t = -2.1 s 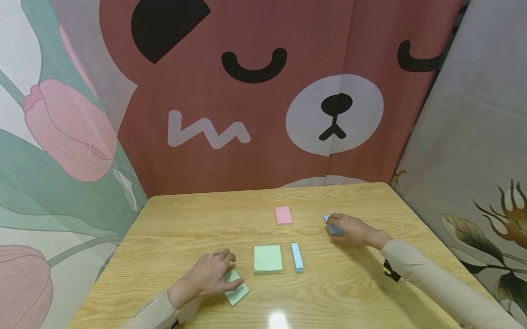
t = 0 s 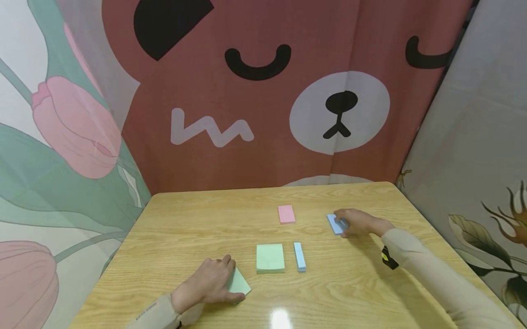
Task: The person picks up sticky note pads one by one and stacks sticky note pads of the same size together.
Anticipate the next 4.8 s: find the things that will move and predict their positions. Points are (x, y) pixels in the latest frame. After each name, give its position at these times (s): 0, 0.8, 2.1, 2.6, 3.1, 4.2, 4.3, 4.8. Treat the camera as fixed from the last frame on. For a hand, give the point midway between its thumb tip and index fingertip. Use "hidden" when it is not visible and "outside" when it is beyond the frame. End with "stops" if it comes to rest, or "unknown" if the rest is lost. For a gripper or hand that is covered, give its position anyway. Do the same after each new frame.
wide blue sticky note pad: (339, 223) (339, 223) (339, 224) (338, 226) (335, 231) (327, 241) (328, 243) (326, 247)
right hand: (339, 227) (340, 228) (339, 231) (337, 233) (335, 238) (327, 245) (327, 247) (325, 251)

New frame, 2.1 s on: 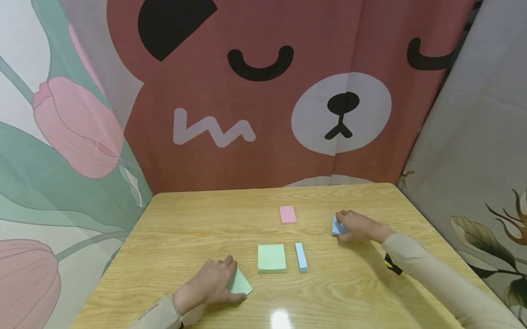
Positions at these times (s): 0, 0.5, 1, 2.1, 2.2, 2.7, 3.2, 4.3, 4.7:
wide blue sticky note pad: (341, 225) (339, 227) (337, 232) (329, 242) (329, 243) (327, 248) (327, 251) stops
right hand: (340, 231) (339, 233) (337, 238) (329, 246) (328, 247) (327, 252) stops

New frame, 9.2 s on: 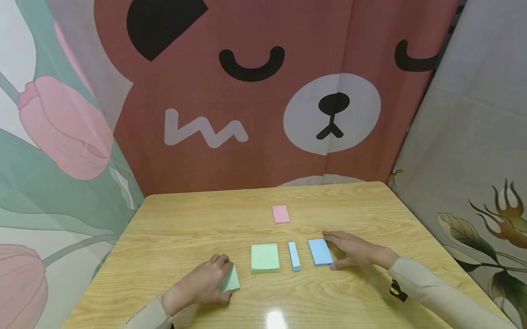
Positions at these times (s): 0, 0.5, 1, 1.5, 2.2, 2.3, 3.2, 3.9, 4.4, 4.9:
green rectangular sticky note pad: (227, 278) (227, 277) (226, 269) (228, 264) (238, 259) (240, 258) (251, 253) (259, 252) (270, 247) (275, 247)
left hand: (234, 280) (233, 278) (231, 268) (233, 262) (243, 258) (245, 258) (256, 252) (265, 251) (274, 247) (281, 247)

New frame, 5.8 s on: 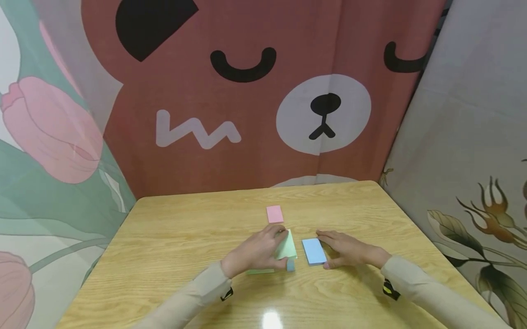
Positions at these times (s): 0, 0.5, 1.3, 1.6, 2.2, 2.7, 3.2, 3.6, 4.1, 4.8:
green rectangular sticky note pad: (285, 245) (296, 241) (313, 246) (315, 247) stops
left hand: (290, 246) (301, 242) (316, 248) (321, 250) (320, 250) (321, 253) stops

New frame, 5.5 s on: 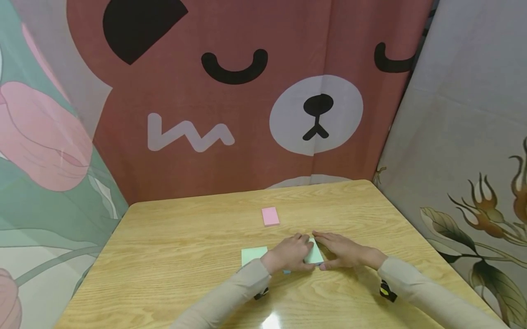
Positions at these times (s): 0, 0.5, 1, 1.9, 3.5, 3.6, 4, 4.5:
left hand: (317, 256) (315, 250) (312, 246) (291, 235) (276, 213) stops

